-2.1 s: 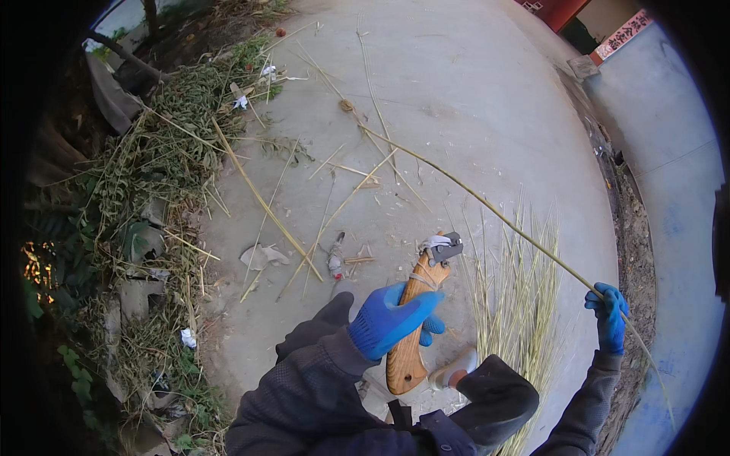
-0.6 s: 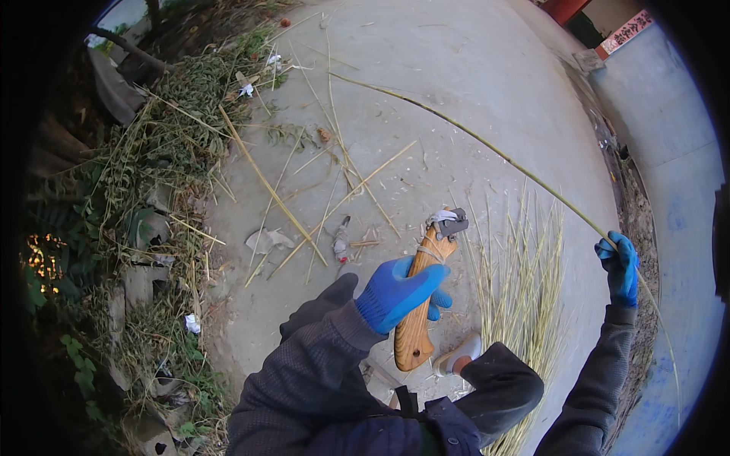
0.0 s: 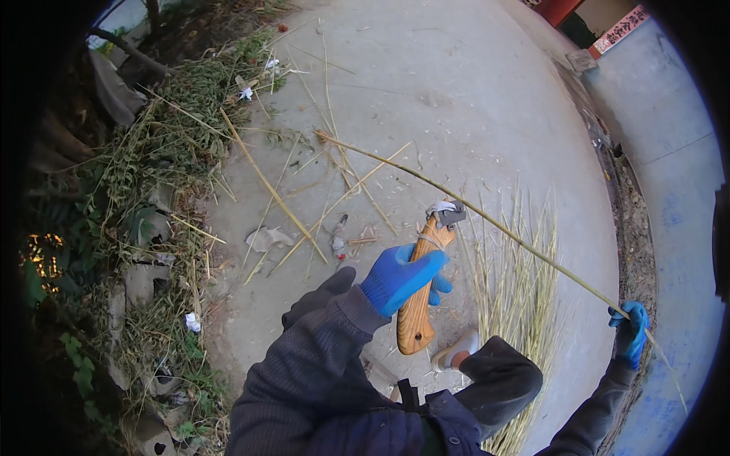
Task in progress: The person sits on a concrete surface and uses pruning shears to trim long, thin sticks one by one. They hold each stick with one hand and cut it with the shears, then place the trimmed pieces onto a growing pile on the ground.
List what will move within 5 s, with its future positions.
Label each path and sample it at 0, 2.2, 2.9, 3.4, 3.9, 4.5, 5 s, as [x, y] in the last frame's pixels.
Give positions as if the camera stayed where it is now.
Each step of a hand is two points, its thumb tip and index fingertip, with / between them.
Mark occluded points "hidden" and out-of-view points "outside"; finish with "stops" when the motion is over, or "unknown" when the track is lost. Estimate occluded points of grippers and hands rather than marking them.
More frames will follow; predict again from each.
wooden-handled pruning shears: [425, 268] [351, 232] [373, 244] [409, 330] [419, 430] [411, 429] [409, 431]
long thick stick: [519, 241] [634, 318] [516, 206] [548, 256] [547, 297] [541, 299] [539, 299]
left hand: [439, 256]/[443, 260] [358, 212]/[358, 201] [383, 230]/[384, 228] [419, 335]/[419, 325] [421, 447]/[416, 436] [412, 445]/[403, 431] [410, 447]/[402, 433]

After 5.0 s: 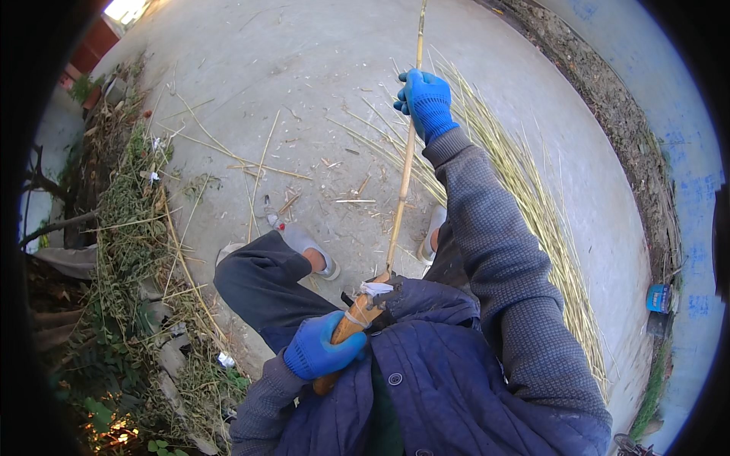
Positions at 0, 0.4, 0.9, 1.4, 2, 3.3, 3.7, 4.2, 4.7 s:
wooden-handled pruning shears: [355, 323] [346, 297] [353, 284] [343, 232] [268, 160] [348, 190] [272, 147] [352, 193] [307, 156]
long thick stick: [412, 128] [382, 158] [375, 170] [338, 139] [331, 178] [381, 173] [354, 186] [376, 167] [353, 153]
left hand: [362, 339]/[355, 329] [353, 302]/[359, 296] [359, 289]/[366, 282] [352, 231]/[358, 225] [263, 142]/[269, 142] [356, 180]/[354, 177] [273, 132]/[273, 132] [360, 180]/[359, 178] [315, 140]/[314, 139]
right hand: [410, 74]/[399, 83] [377, 118]/[362, 124] [373, 154]/[357, 161] [375, 241]/[368, 239] [441, 309]/[446, 298] [399, 206]/[395, 211] [489, 339]/[480, 328] [405, 224]/[406, 217] [481, 288]/[472, 273]

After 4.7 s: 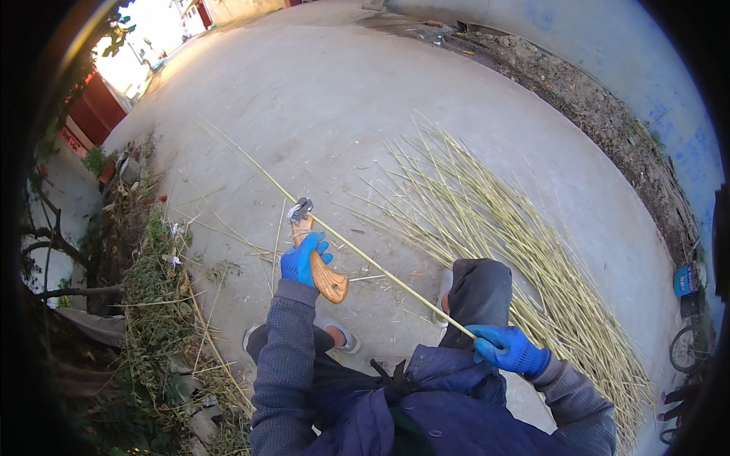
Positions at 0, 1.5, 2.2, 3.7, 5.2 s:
wooden-handled pruning shears: [310, 250] [260, 246] [278, 274] [223, 304] [259, 278]
long thick stick: [348, 244] [528, 325] [505, 298] hidden hidden
thin pale stick: [252, 244] [252, 244] [252, 244] [246, 239] [300, 194]
thin stick with bent tip: [223, 227] [223, 227] [223, 227] [223, 227] [276, 199]
left hand: [315, 236]/[315, 233] [347, 270]/[344, 263] [277, 265]/[280, 263] [225, 299]/[239, 302] [255, 270]/[267, 269]
right hand: [480, 345]/[471, 332] [529, 330]/[533, 333] [537, 320]/[536, 323] [306, 262]/[308, 258] [385, 273]/[381, 277]

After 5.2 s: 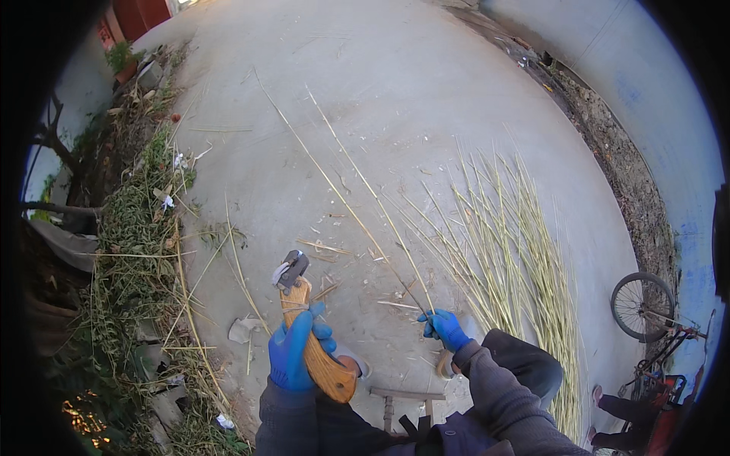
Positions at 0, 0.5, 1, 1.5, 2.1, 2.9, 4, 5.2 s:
wooden-handled pruning shears: [302, 325] [316, 297] [315, 283] [407, 417] outside [403, 451] [412, 432] [292, 318]
thin pale stick: [374, 199] [401, 254] [422, 281] [532, 323] [544, 350] [505, 362] [456, 357] outside
thin stick with bent tip: [340, 196] [363, 214] [361, 223] stops
left hand: [301, 316]/[313, 309] [316, 284]/[318, 277] [318, 269]/[316, 263] [419, 417]/[416, 406] outside/[431, 453] outside/[401, 451] [422, 435]/[418, 425] [295, 312]/[292, 297]
right hand: [429, 319]/[422, 320] [422, 346]/[413, 347] [430, 354]/[424, 355] [490, 356]/[465, 364] [493, 384]/[467, 379] [446, 403]/[425, 407] [429, 423]/[423, 408] [479, 436]/[477, 425]

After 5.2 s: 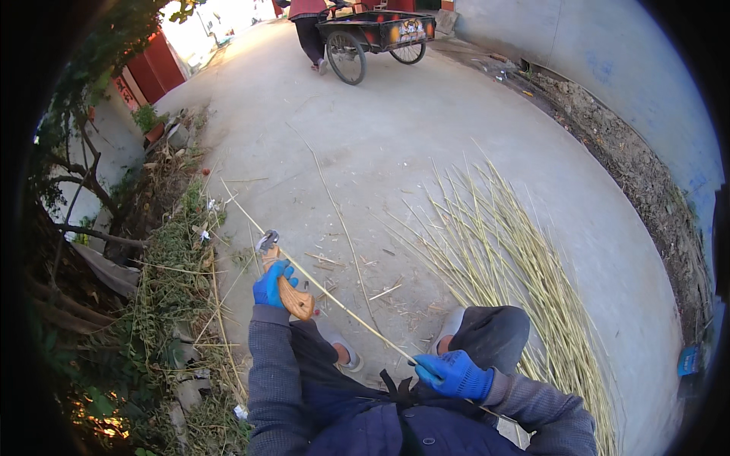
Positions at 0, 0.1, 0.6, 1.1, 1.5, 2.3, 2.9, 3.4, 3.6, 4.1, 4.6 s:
wooden-handled pruning shears: [281, 275] [234, 268] [218, 266] [307, 275] [319, 289] [315, 278] [314, 284] [315, 285] [327, 318] [344, 389] [340, 382]
thin pale stick: [336, 302] [340, 322] [492, 274] [562, 385] hidden hidden hidden hidden hidden hidden hidden
thin stick with bent tip: [344, 230] [344, 230] [344, 230] [344, 230] [344, 230] [344, 230] [334, 214] [313, 165] [353, 215] [374, 257] [375, 262]
left hand: [280, 266]/[282, 263] [232, 257]/[235, 255] [217, 258]/[221, 253] [316, 283]/[319, 265] [329, 286]/[330, 287] [317, 271]/[323, 275] [318, 283]/[324, 288] [321, 278]/[326, 281] [332, 312]/[339, 314] [354, 389]/[361, 389] [349, 386]/[350, 387]
right hand: [422, 371]/[418, 357] [469, 394]/[464, 383] [550, 345]/[550, 341] [560, 395]/[560, 396] [578, 432]/[582, 427] [400, 302]/[405, 301] [384, 334]/[389, 334] [378, 291]/[372, 297] [386, 278]/[377, 283] [381, 283]/[371, 286] [364, 324]/[366, 330]

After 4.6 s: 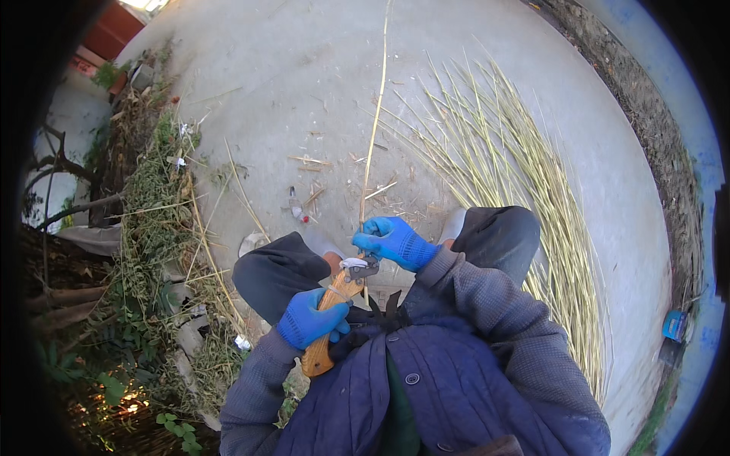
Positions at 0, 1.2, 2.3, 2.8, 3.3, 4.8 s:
wooden-handled pruning shears: [335, 306] [346, 276] [309, 190] [318, 186] [257, 185] [306, 192]
thin stick with bent tip: [371, 148] [351, 173] [372, 212] [379, 199] [400, 231] [583, 359]
left hand: [346, 310]/[347, 309] [347, 259]/[354, 258] [307, 177]/[312, 176] [317, 172]/[321, 173] [250, 176]/[253, 174] [325, 180]/[326, 183]
right hand: [358, 232]/[360, 239] [368, 265]/[372, 274] [440, 289]/[438, 290] [462, 288]/[451, 279] [504, 300]/[503, 291] [574, 378]/[581, 374]

